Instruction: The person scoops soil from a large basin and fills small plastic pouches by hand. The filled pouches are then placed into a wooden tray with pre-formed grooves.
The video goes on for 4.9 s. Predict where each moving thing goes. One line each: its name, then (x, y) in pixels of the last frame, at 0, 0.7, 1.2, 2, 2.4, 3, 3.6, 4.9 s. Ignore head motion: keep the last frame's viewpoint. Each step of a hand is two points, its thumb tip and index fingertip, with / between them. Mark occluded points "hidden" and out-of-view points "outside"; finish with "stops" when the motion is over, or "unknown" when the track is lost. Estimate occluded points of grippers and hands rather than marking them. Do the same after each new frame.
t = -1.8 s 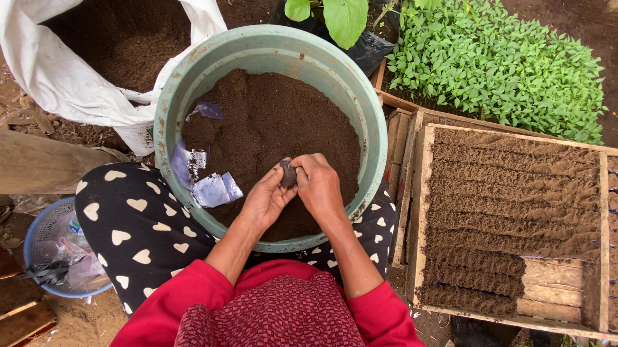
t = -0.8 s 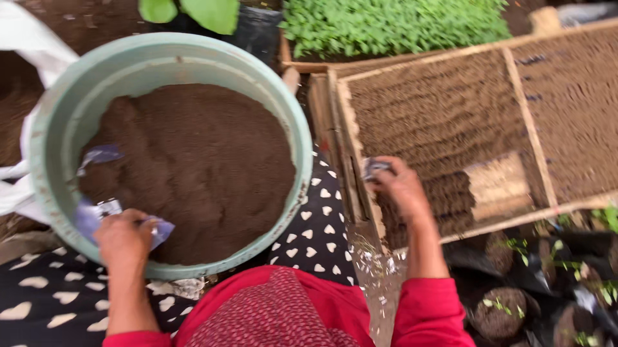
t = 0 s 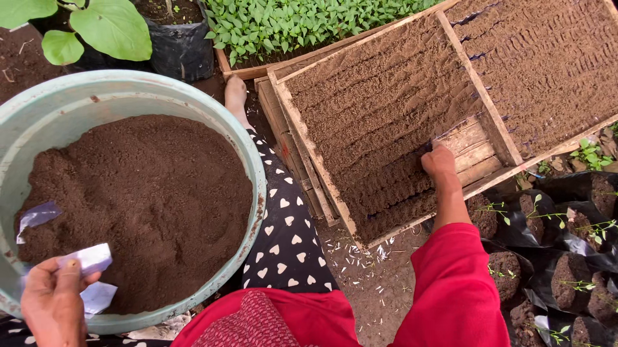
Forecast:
stack of flat bluish plastic pouches: (89, 260) (159, 232) (88, 259) (85, 252) stops
small clear plastic pouch: hidden hidden (170, 219) (160, 217) (161, 212) (173, 219) (161, 219) (145, 217)
left hand: (74, 261)/(70, 259) (151, 224)/(146, 227) (111, 250)/(85, 246) (153, 213)/(159, 212) (154, 216)/(156, 214) (159, 221)/(161, 222) (139, 219)/(140, 208) (147, 217)/(149, 204)
right hand: (428, 155)/(427, 149) (181, 211)/(171, 205) (174, 220)/(181, 225) (172, 184)/(191, 175) (180, 165)/(178, 173) (119, 174)/(117, 186) (163, 206)/(161, 204) (137, 206)/(128, 195)

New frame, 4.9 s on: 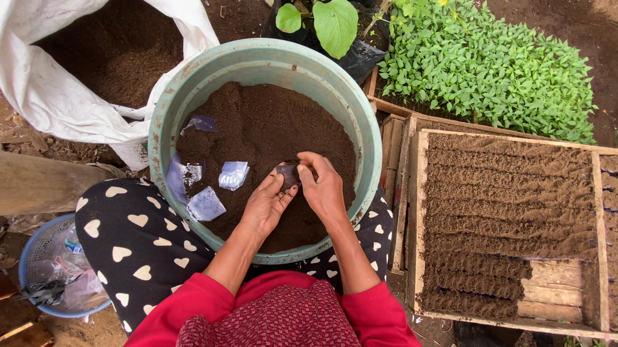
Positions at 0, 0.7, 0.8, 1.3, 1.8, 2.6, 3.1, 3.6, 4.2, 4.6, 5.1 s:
stack of flat bluish plastic pouches: (234, 174) (224, 168) (225, 170) (214, 172) (287, 184) (240, 183) (229, 184) stops
small clear plastic pouch: (288, 175) (433, 223) (484, 252) (532, 282) hidden hidden hidden hidden hidden hidden hidden
small clear plastic pouch: hidden hidden hidden hidden hidden (330, 199) (308, 189) (290, 177) (291, 178) (288, 183) (285, 177)
left hand: (281, 175)/(284, 166) (226, 174)/(222, 176) (226, 173)/(223, 173) (212, 166)/(208, 160) (289, 182)/(291, 179) (256, 192)/(245, 189) (303, 186)/(307, 186) (288, 180)/(286, 175) (286, 175)/(290, 170) (278, 176)/(278, 181) (282, 177)/(282, 167)
right hand: (302, 167)/(299, 155) (434, 219)/(431, 210) (484, 252)/(488, 244) (534, 293)/(530, 279) (510, 249)/(513, 243) (340, 199)/(339, 207) (307, 200)/(311, 199) (300, 161)/(310, 159) (303, 124)/(298, 123) (295, 133)/(289, 140) (295, 176)/(293, 168)

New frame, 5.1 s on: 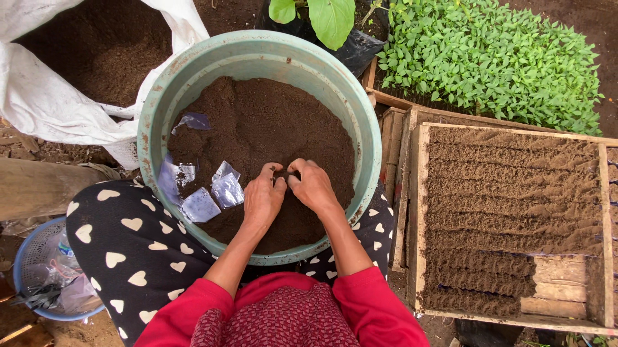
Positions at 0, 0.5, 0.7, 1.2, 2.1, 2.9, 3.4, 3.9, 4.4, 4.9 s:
small clear plastic pouch: (283, 178) (284, 173) (279, 164) (280, 171) (288, 174) (282, 173) (281, 173) (280, 178) (282, 177) (285, 180)
left hand: (280, 178)/(280, 168) (272, 167)/(273, 157) (265, 163)/(267, 153) (270, 165)/(274, 156) (279, 167)/(288, 157) (271, 165)/(279, 156) (271, 166)/(278, 158) (275, 168)/(279, 161) (273, 166)/(274, 158) (281, 174)/(284, 168)
right hand: (293, 177)/(291, 169) (305, 166)/(288, 153) (283, 186)/(284, 167) (290, 185)/(284, 173) (296, 167)/(290, 166) (293, 187)/(295, 168) (298, 183)/(295, 170) (290, 179)/(280, 161) (297, 201)/(295, 191) (296, 175)/(290, 167)

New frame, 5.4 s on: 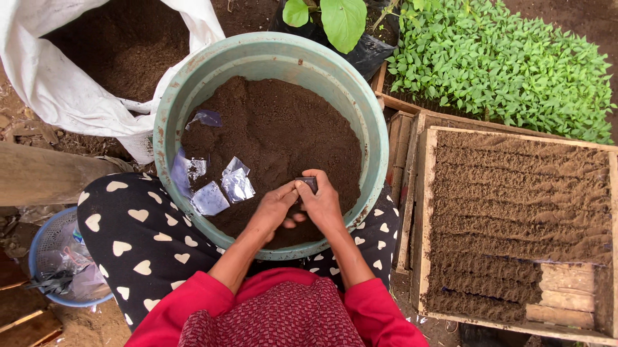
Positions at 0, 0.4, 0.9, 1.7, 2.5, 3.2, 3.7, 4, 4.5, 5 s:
small clear plastic pouch: (306, 184) (385, 207) (552, 315) hidden hidden hidden hidden hidden hidden hidden
small clear plastic pouch: hidden hidden hidden (320, 202) (322, 201) (318, 203) (293, 179) (295, 172) (284, 162) (298, 181)
left hand: (298, 190)/(302, 182) (236, 183)/(227, 175) (216, 176)/(212, 171) (317, 195)/(317, 190) (323, 202)/(320, 200) (282, 186)/(278, 177) (287, 176)/(290, 175) (286, 165)/(289, 168) (280, 155)/(283, 160) (296, 173)/(298, 178)
right hand: (297, 185)/(303, 175) (384, 204)/(386, 193) (550, 317)/(557, 312) (455, 230)/(451, 220) (340, 202)/(339, 206) (322, 201)/(328, 210) (317, 152)/(315, 159) (319, 101)/(321, 103) (308, 146)/(314, 148) (313, 172)/(323, 174)

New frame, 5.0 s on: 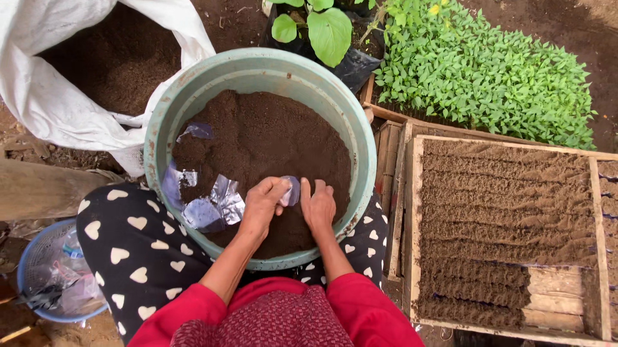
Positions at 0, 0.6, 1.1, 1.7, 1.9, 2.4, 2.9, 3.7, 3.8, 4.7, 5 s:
left hand: (287, 183)/(289, 188) (287, 194)/(288, 193) (281, 194)/(275, 183) (277, 189)/(279, 181) (280, 188)/(284, 179) (269, 181)/(271, 168) (270, 183)/(276, 173) (269, 182)/(275, 170) (269, 181)/(275, 171) (275, 184)/(278, 171) (277, 185)/(279, 173)
right hand: (304, 182)/(314, 183) (306, 144)/(301, 139) (294, 153)/(288, 160) (302, 192)/(295, 188) (302, 190)/(289, 181) (295, 205)/(294, 195) (293, 188)/(288, 182) (300, 201)/(296, 182) (289, 218)/(293, 195) (305, 192)/(303, 184) (294, 194)/(290, 180)

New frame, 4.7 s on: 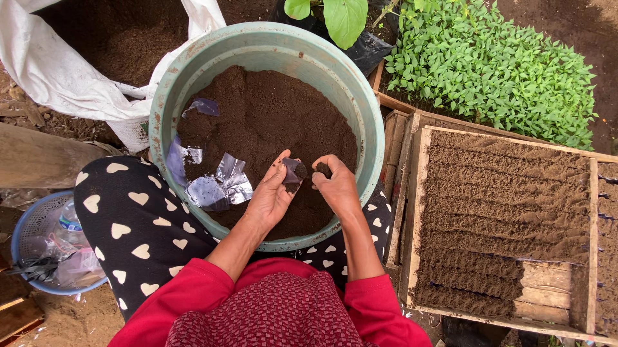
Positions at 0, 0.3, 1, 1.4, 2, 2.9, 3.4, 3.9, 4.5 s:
small clear plastic pouch: (294, 173) (292, 173) (303, 174) (345, 190) (551, 279) hidden hidden hidden hidden
small clear plastic pouch: hidden hidden hidden hidden (212, 156) (326, 178) (338, 177) (315, 174) (295, 174)
left hand: (285, 165)/(287, 153) (286, 167)/(287, 155) (297, 176)/(300, 165) (235, 153)/(230, 139) (214, 151)/(205, 149) (331, 178)/(330, 172) (308, 178)/(300, 162) (308, 175)/(311, 175) (291, 170)/(289, 171)
right hand: (316, 175)/(313, 167) (306, 175)/(302, 161) (294, 173)/(302, 162) (344, 188)/(346, 178) (545, 285)/(551, 276) (411, 191)/(402, 181) (333, 184)/(337, 191) (309, 191)/(314, 193) (305, 175)/(319, 166)

